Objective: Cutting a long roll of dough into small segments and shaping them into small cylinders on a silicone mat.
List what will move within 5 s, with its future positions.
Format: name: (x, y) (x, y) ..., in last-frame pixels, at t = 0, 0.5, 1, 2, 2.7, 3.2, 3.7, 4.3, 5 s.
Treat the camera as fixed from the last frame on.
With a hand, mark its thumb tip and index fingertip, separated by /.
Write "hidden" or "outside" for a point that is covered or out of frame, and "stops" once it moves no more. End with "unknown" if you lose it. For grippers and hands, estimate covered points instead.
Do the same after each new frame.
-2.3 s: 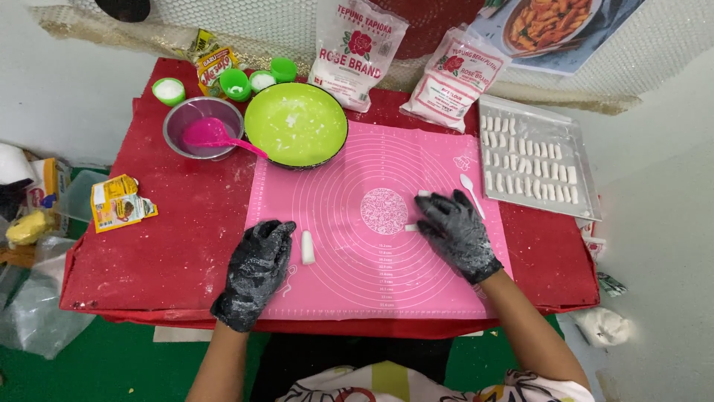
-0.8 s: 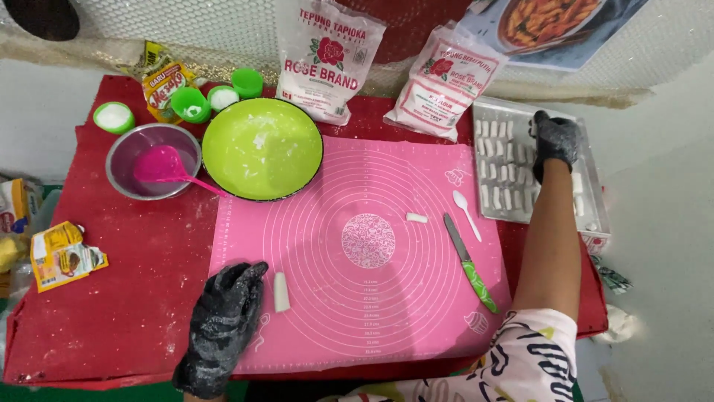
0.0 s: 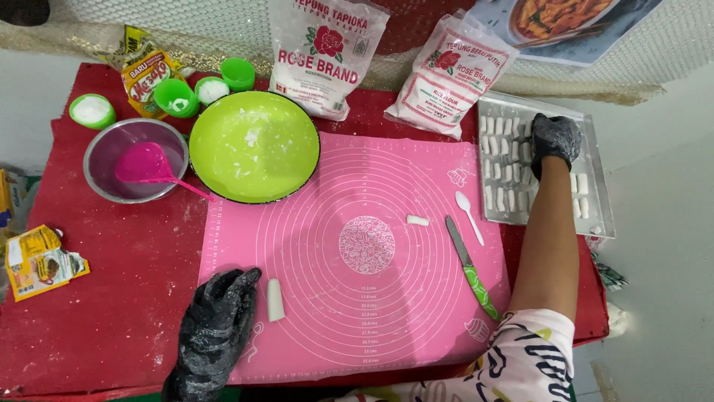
small white dough cylinder: (417, 220) (417, 220) (417, 220) (417, 220) (417, 220) (417, 220) (416, 227) (366, 271) (366, 272)
right hand: (539, 119)/(540, 131) (535, 117)/(537, 130) (543, 111)/(539, 130) (552, 109)/(544, 126) (515, 137)/(506, 125) (418, 224)/(412, 203) (414, 230)/(409, 223) (368, 274)/(357, 260) (371, 285)/(360, 258)

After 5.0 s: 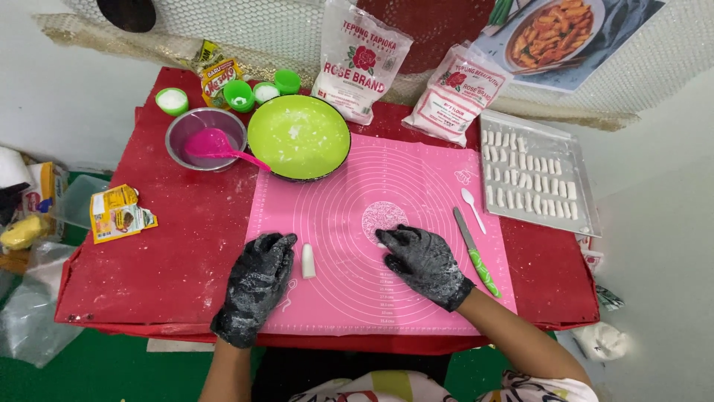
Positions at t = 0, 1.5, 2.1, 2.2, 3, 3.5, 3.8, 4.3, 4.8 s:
small white dough cylinder: (383, 246) hidden hidden hidden (388, 261) (389, 255) (390, 252) (391, 247) (393, 235)
right hand: (386, 258)/(377, 233) (377, 258)/(368, 247) (385, 253)/(367, 239) (387, 254)/(371, 243) (383, 297)/(393, 248) (366, 260)/(365, 218) (390, 302)/(379, 260) (387, 240)/(389, 197) (385, 228)/(389, 185)

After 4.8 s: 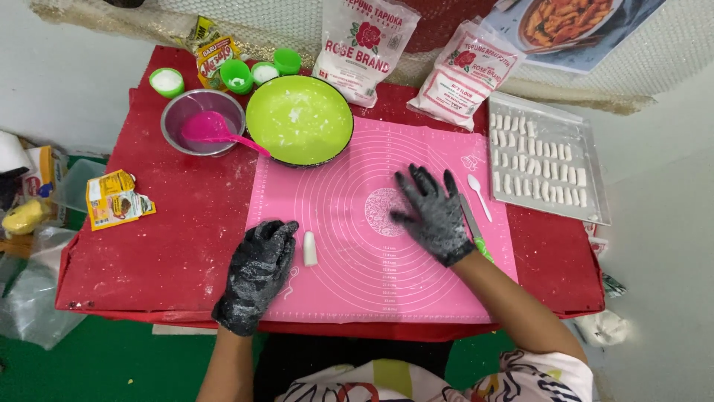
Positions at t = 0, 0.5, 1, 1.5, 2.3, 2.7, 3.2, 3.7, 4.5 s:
small white dough cylinder: (396, 222) (398, 211) (402, 192) (553, 125) (543, 131) stops
right hand: (388, 216)/(393, 171) (390, 221)/(394, 200) (403, 198)/(401, 190) (556, 119)/(548, 122) (548, 123)/(545, 138) (545, 132)/(540, 137) (536, 126)/(544, 133) (542, 117)/(546, 137) (551, 111)/(556, 118)

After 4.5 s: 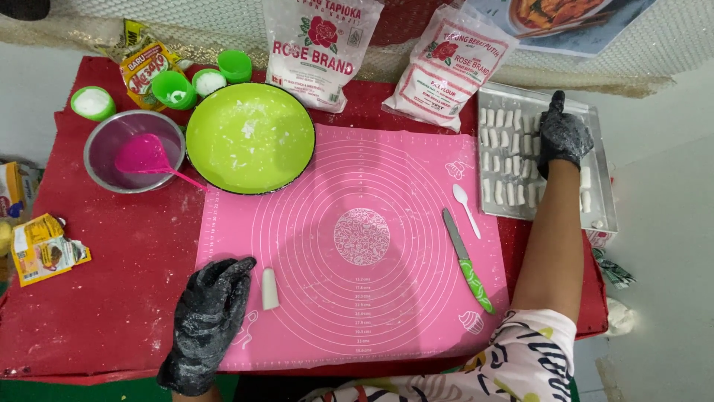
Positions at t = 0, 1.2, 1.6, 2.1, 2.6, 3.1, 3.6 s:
left hand: (244, 278)/(248, 259) (245, 280)/(247, 260) (244, 280)/(247, 260) (243, 279)/(248, 258) (233, 283)/(225, 257) (239, 282)/(239, 257) (222, 292)/(230, 264)
right hand: (552, 101)/(558, 107) (548, 142)/(561, 85) (561, 96)/(549, 102) (569, 101)/(581, 77) (524, 105)/(505, 77) (380, 236)/(371, 210) (269, 311)/(255, 299)

